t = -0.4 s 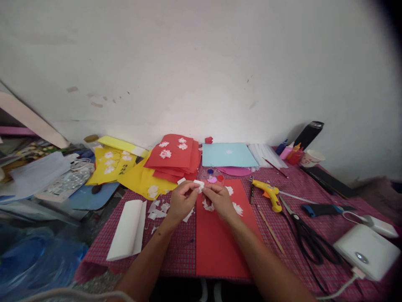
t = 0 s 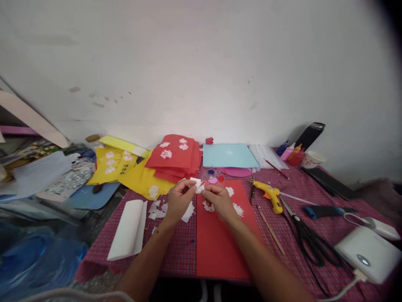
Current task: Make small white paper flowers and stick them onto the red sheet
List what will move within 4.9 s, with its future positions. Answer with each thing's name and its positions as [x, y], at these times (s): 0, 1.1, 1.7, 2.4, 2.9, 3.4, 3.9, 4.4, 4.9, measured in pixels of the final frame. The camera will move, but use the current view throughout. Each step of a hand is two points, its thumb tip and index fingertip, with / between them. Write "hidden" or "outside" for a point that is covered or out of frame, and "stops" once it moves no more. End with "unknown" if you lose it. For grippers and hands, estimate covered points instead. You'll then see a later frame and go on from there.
small stack of white tissue squares: [197, 183] [192, 181] [184, 177] [192, 182] [198, 185] [186, 179] [196, 184] [199, 187] [199, 187]
single white tissue square: hidden [198, 192] [192, 199] [187, 210] hidden hidden hidden hidden hidden
left hand: [195, 187]/[196, 185] [192, 184]/[190, 181] [183, 179]/[181, 177] [191, 183]/[190, 179] [195, 186]/[195, 181] [185, 179]/[180, 172] [195, 184]/[192, 177] [199, 189]/[198, 182] [200, 189]/[200, 184]
right hand: [203, 190]/[205, 199] [203, 189]/[205, 197] [197, 197]/[202, 205] [203, 190]/[202, 186] [206, 187]/[209, 193] [196, 203]/[193, 206] [204, 189]/[202, 186] [205, 187]/[207, 191] [204, 189]/[204, 193]

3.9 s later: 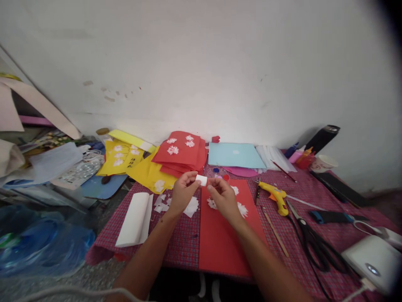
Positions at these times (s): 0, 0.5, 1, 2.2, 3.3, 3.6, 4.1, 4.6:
left hand: [201, 181]/[198, 174] [205, 186]/[204, 179] [206, 186]/[205, 181] [206, 186]/[205, 178] [205, 186]/[206, 188] [206, 187]/[207, 188] [206, 187]/[207, 187] [207, 188]/[208, 184]
right hand: [210, 186]/[208, 183] [211, 184]/[212, 188] [210, 187]/[210, 190] [209, 187]/[210, 188] [211, 186]/[211, 192] [210, 187]/[211, 191] [210, 187]/[209, 191] [210, 187]/[207, 191]

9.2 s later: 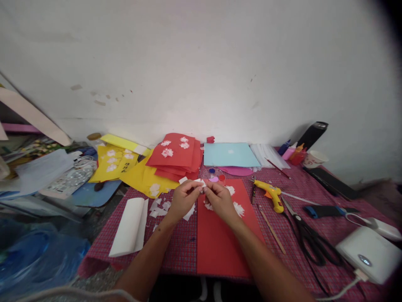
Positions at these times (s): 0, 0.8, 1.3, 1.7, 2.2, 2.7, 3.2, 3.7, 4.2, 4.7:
right hand: [204, 187]/[204, 194] [205, 188]/[206, 195] [204, 188]/[204, 196] [205, 188]/[205, 194] [206, 187]/[206, 194] [208, 185]/[208, 192] [210, 184]/[211, 185] [206, 187]/[207, 192] stops

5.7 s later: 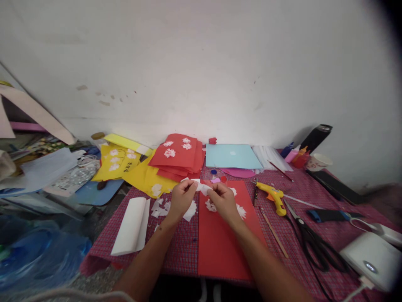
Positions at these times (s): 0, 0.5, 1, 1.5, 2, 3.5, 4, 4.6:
small stack of white tissue squares: [195, 182] [192, 181] [196, 185] [186, 176] [190, 179] [201, 186] [201, 185] [198, 183]
single white tissue square: [204, 189] [205, 187] [203, 191] [192, 203] [201, 188] hidden hidden hidden
left hand: [196, 183]/[197, 189] [192, 183]/[192, 187] [198, 187]/[198, 195] [187, 180]/[188, 176] [193, 183]/[196, 182] [202, 187]/[203, 193] stops
right hand: [209, 190]/[212, 196] [209, 188]/[212, 195] [207, 190]/[210, 197] [196, 202]/[199, 207] [206, 188]/[206, 195] [205, 190]/[207, 193] [205, 191]/[207, 193] [210, 188]/[214, 193]

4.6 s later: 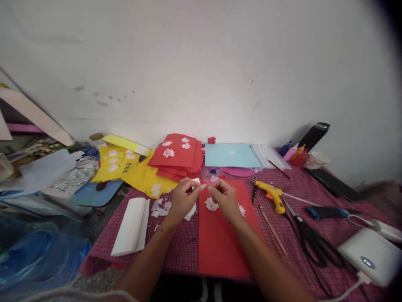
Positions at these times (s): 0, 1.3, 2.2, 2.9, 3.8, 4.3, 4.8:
small stack of white tissue squares: [197, 182] [200, 183] [188, 177] [202, 186] stops
left hand: [201, 187]/[201, 189] [201, 191]/[207, 188] [188, 179]/[187, 175] [204, 190]/[202, 181] [204, 194]/[210, 186] [203, 192]/[207, 183] [204, 190]/[205, 182]
right hand: [209, 187]/[213, 192] [207, 188]/[207, 193] [203, 196]/[198, 197] [207, 187]/[208, 192] stops

